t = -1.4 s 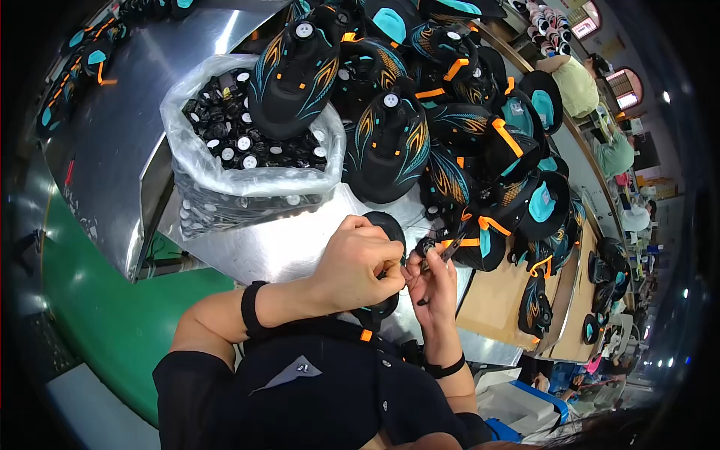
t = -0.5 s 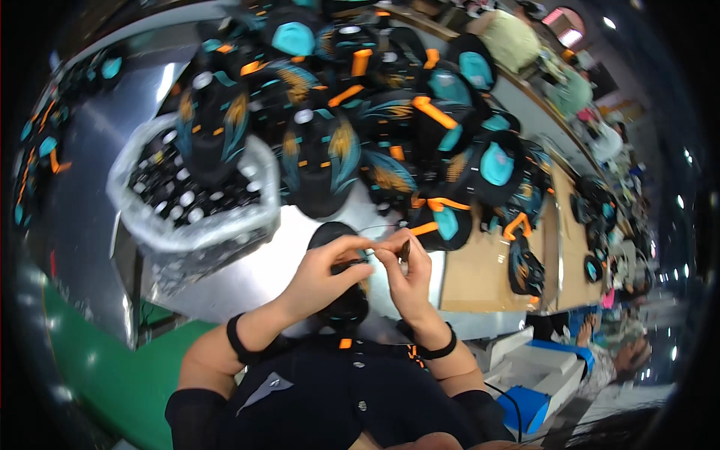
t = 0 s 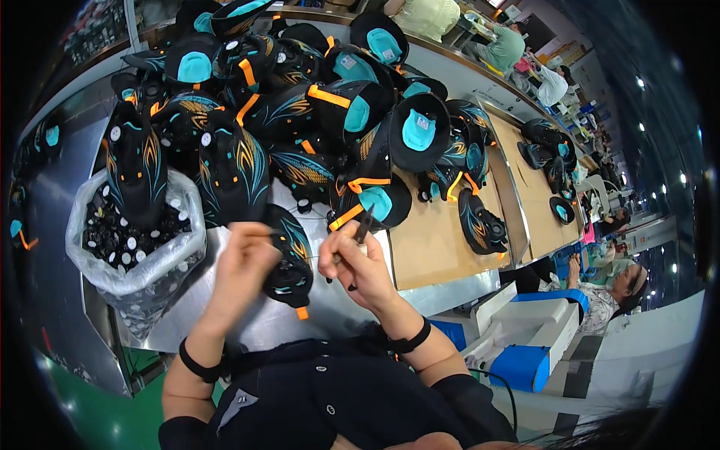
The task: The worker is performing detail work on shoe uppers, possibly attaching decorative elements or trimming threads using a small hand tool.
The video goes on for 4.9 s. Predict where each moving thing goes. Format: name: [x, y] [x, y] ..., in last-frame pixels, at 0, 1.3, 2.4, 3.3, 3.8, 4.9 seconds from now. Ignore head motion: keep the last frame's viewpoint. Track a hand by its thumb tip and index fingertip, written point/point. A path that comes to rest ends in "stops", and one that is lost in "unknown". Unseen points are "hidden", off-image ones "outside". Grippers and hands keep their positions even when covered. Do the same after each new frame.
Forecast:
small dark thread snips: [363, 228] [318, 274] [276, 278] [348, 256] [324, 268] [505, 215]
black shoe upper with teal and orange pattern: [285, 256] [285, 256] [304, 256] [272, 296] [267, 292] [249, 89]
left hand: [270, 243]/[266, 233] [295, 281]/[290, 276] [251, 231]/[261, 236] [294, 274]/[301, 267] [298, 274]/[297, 274] [239, 77]/[228, 50]
right hand: [344, 238]/[339, 250] [316, 294]/[305, 264] [271, 286]/[275, 274] [318, 274]/[319, 270] [313, 293]/[310, 266] [500, 222]/[507, 211]

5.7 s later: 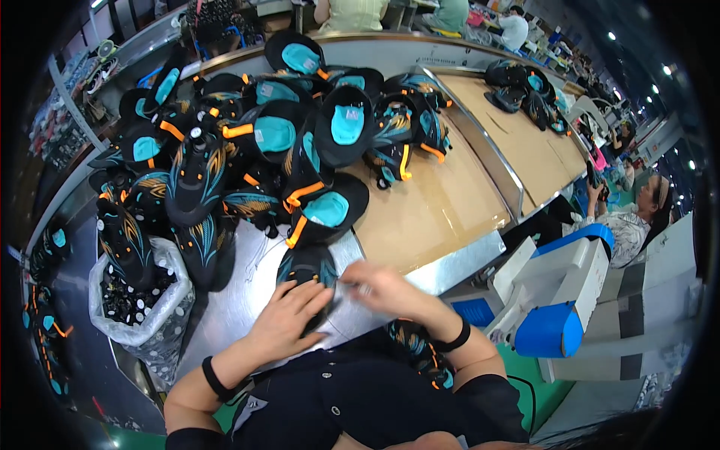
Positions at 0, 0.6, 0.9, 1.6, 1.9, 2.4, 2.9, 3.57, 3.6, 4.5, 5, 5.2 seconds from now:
small dark thread snips: [353, 287] [472, 169] [484, 106] hidden hidden hidden hidden [374, 291] [383, 298] [358, 302] [355, 307] [342, 314]
black shoe upper with teal and orange pattern: [307, 281] [247, 274] stops
black shoe upper with teal and orange pattern: [430, 126] [457, 143] [474, 124] [474, 124] [434, 214] [309, 320] [300, 312] [319, 300] stops
black shoe upper with teal and orange pattern: [416, 89] [416, 89] [416, 89] [459, 133] [457, 215] [424, 242] [409, 245] stops
left hand: [326, 340]/[331, 291] [318, 311]/[327, 266] [362, 302]/[379, 271] [451, 218]/[449, 176] [449, 250]/[429, 214] [283, 324]/[284, 298] [307, 332]/[293, 299] [153, 314]/[145, 303] [153, 314]/[144, 301] [290, 312]/[289, 294] [289, 307]/[289, 280] [299, 313]/[296, 279]
right hand: [352, 294]/[344, 277] [468, 179]/[470, 169] [479, 109]/[482, 102] [468, 149]/[465, 151] [453, 228]/[450, 220] [462, 250]/[451, 249] [507, 237]/[503, 227] [360, 297]/[353, 286] [368, 299]/[360, 285] [322, 312]/[323, 308] [324, 307]/[325, 306] [320, 305]/[320, 305]

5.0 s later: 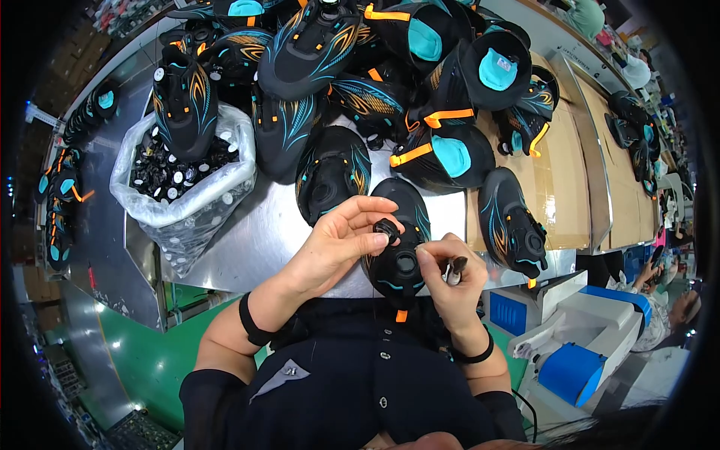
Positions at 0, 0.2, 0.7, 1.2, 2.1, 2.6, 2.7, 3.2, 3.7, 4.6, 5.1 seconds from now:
small dark thread snips: [456, 269] [437, 271] [429, 271] [461, 216] [489, 228] [487, 223] [483, 224] [484, 226] [479, 225] [447, 204] [481, 201]
round black lacing dial: [385, 231] [390, 240] [386, 255] [430, 212] [464, 220] [457, 222] [452, 227] [457, 223] [450, 227] hidden hidden
left hand: [384, 241]/[392, 208] [389, 252]/[399, 209] [384, 267]/[390, 213] [365, 287]/[386, 277] [431, 243]/[418, 247] [428, 242]/[418, 244] [427, 240]/[419, 243] [428, 243]/[419, 244] [425, 239]/[418, 244] [396, 236]/[403, 222] [377, 165]/[386, 179]
right hand: [419, 255]/[423, 254] [416, 251]/[417, 251] [397, 265]/[406, 258] [443, 215]/[436, 214] [473, 225]/[467, 225] [468, 225]/[462, 224] [461, 228]/[456, 224] [466, 226]/[461, 225] [459, 229]/[454, 225] [422, 214]/[414, 216] [469, 204]/[455, 213]

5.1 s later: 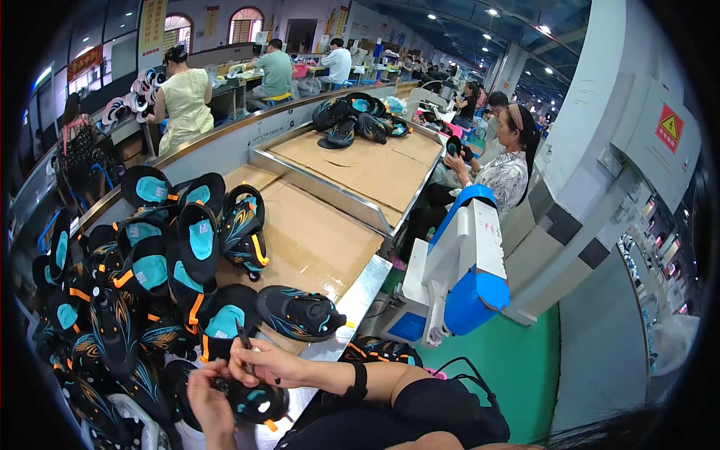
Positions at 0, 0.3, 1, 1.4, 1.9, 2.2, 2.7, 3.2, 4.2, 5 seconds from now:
small dark thread snips: [244, 340] [255, 331] [250, 365] [268, 378] [264, 375] [261, 374] [263, 349] [284, 334] [261, 376] [263, 367]
black shoe upper with teal and orange pattern: [254, 388] [254, 388] [254, 388] [254, 388] [254, 388] [254, 388] [246, 404] [257, 400] [251, 382] [280, 421]
left hand: [193, 372]/[205, 374] [239, 387]/[237, 379] [233, 390]/[234, 387] [243, 389]/[245, 390] [248, 389]/[246, 390] [245, 382]/[242, 384] [212, 385]/[223, 386] [233, 386]/[234, 387] [240, 389]/[241, 393] [217, 410]/[233, 423]
right hand: [238, 350]/[241, 359] [246, 346]/[248, 353] [242, 386]/[245, 384] [270, 397]/[258, 383] [271, 390]/[248, 374] [275, 376]/[254, 366] [256, 361]/[242, 354] [257, 333]/[254, 331] [266, 393]/[237, 375] [268, 368]/[258, 365]

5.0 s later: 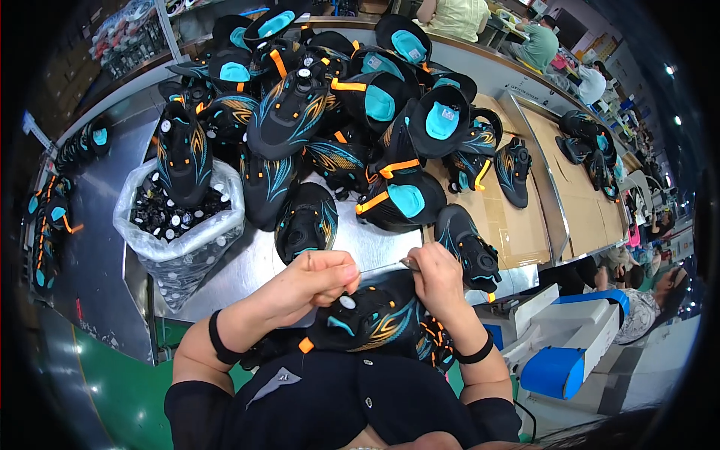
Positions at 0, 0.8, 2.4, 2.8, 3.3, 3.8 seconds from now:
small dark thread snips: [409, 263] hidden [344, 232] [341, 228] [335, 240] [333, 241]
black shoe upper with teal and orange pattern: [306, 223] [304, 229] [314, 256] stops
left hand: [355, 266]/[353, 289] [221, 134]/[219, 125] [284, 232]/[288, 219] [285, 235]/[291, 215] [287, 242]/[291, 219] [283, 242]/[289, 219]
right hand: [412, 268]/[410, 259] [325, 261]/[299, 239] [318, 244]/[321, 247] [314, 244]/[319, 247] [314, 250]/[320, 250] [313, 251]/[318, 251]

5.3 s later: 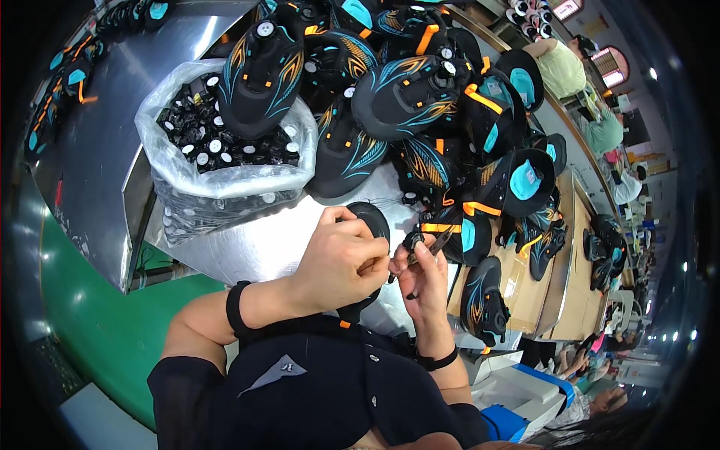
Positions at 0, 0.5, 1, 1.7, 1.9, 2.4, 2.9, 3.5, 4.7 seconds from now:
small dark thread snips: [439, 244] [423, 247] [428, 246] [458, 259] [463, 255] [431, 264] [399, 271] [402, 262] [389, 265]
round black lacing dial: [414, 242] [388, 251] hidden hidden hidden hidden hidden hidden hidden
left hand: [379, 260]/[375, 264] [381, 259]/[379, 253] [385, 256]/[384, 251] [328, 197]/[327, 213] [372, 230]/[368, 211] [397, 258]/[404, 253] [383, 259]/[380, 263] [386, 265]/[380, 262] [373, 211]/[389, 224]
right hand: [421, 248]/[416, 241] [389, 257]/[390, 251] [406, 233]/[409, 233] [438, 261]/[434, 275] [439, 257]/[432, 261] [424, 256]/[426, 247] [404, 282]/[413, 272] [397, 282]/[401, 243] [384, 260]/[388, 251]

